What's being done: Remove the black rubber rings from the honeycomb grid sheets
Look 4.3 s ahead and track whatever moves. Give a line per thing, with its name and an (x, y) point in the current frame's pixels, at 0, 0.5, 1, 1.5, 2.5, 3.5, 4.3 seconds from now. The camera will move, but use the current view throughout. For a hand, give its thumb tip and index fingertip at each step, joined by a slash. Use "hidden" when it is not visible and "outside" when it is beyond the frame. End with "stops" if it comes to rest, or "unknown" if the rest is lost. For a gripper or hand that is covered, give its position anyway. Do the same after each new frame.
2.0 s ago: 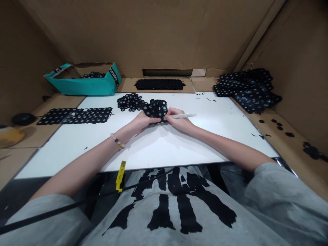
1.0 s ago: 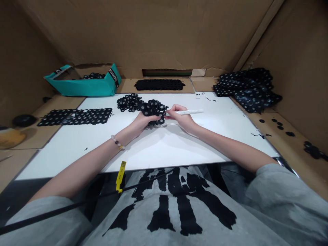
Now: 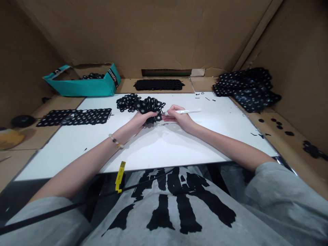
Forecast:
black rubber honeycomb sheet: (152, 109) (153, 109) (153, 109) (152, 109) (156, 110) (148, 126) (145, 126)
white pen-shaped tool: (183, 111) (183, 111) (184, 111) (181, 115) (182, 99) stops
left hand: (159, 113)/(157, 111) (162, 121)/(158, 115) (162, 121)/(158, 114) (161, 120)/(158, 113) (163, 119)/(162, 113) (149, 116)/(149, 110) (156, 104)/(155, 107)
right hand: (165, 111)/(170, 115) (164, 113)/(171, 115) (164, 114)/(172, 116) (164, 115)/(168, 118) (170, 103)/(168, 110) (167, 116)/(166, 117) (166, 114)/(166, 113)

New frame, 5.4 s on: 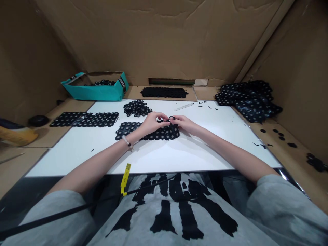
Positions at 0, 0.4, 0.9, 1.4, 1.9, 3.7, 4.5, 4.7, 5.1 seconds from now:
black rubber honeycomb sheet: (150, 133) (150, 133) (150, 131) (151, 134) (149, 131) (155, 133) stops
left hand: (171, 123)/(169, 122) (169, 124)/(168, 124) (142, 105)/(141, 105) (170, 127)/(166, 124) (145, 105)/(145, 105) (157, 115)/(157, 114) (166, 125)/(165, 125) (153, 108)/(153, 110) (146, 109)/(146, 107)

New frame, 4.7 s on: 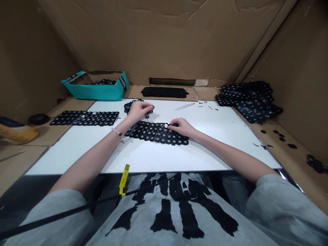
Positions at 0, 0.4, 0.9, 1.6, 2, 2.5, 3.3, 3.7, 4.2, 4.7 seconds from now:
black rubber honeycomb sheet: (156, 133) (156, 133) (157, 133) (163, 134) (163, 134) (163, 132) (166, 134) (166, 134) (164, 132) (167, 134)
left hand: (153, 108)/(154, 109) (146, 108)/(146, 107) (145, 109)/(145, 109) (166, 126)/(165, 126) (168, 127)/(165, 124) unknown
right hand: (168, 127)/(168, 129) (168, 127)/(169, 129) (168, 127)/(169, 130) (169, 124)/(168, 124) (169, 125)/(167, 125) (175, 125)/(172, 125) (168, 125)/(167, 128) stops

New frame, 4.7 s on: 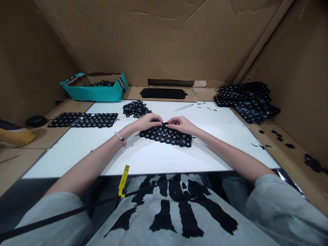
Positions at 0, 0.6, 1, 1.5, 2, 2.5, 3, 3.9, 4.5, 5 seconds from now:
left hand: (162, 123)/(163, 124) (156, 113)/(155, 115) (146, 108)/(145, 106) (158, 115)/(157, 116) (159, 117)/(158, 115) (147, 107)/(146, 106) (164, 126)/(163, 123) (142, 107)/(141, 106) (157, 124)/(159, 119) (151, 109)/(148, 106)
right hand: (168, 126)/(167, 126) (167, 126)/(171, 129) (169, 126)/(169, 127) (167, 126)/(169, 130) (167, 124)/(167, 127) (167, 125)/(169, 130) (168, 125)/(164, 125) (167, 128)/(173, 132) (167, 127)/(171, 131) (167, 121)/(173, 128)

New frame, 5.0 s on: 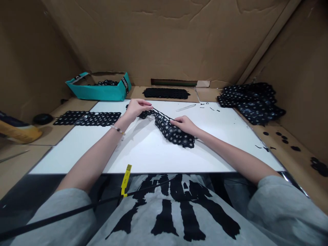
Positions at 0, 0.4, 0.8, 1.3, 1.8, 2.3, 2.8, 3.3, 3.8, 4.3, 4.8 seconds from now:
left hand: (154, 108)/(151, 106) (152, 103)/(148, 101) (154, 106)/(151, 101) (171, 121)/(168, 119) (140, 100)/(138, 100) (168, 123)/(166, 119) (143, 101)/(143, 101) (168, 119)/(167, 119) (160, 114)/(160, 107) (144, 104)/(144, 97) (138, 91)/(138, 85)
right hand: (170, 121)/(176, 128) (170, 119)/(173, 126) (171, 119)/(173, 125) (168, 124)/(169, 124) (171, 124)/(176, 126) (170, 124)/(171, 126) (171, 124)/(176, 126) (171, 125)/(172, 127) (171, 122)/(172, 126) (171, 124)/(174, 126) (169, 124)/(171, 127)

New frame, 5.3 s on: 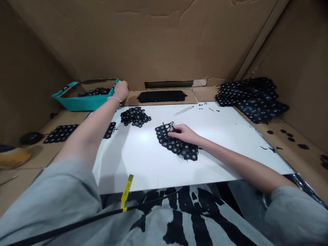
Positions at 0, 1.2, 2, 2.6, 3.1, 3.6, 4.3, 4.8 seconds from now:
left hand: (130, 90)/(129, 89) (121, 107)/(124, 106) (167, 133)/(167, 131) (134, 111)/(134, 107) (164, 130)/(164, 130) (141, 114)/(141, 110) (166, 134)/(165, 131) (131, 110)/(132, 110)

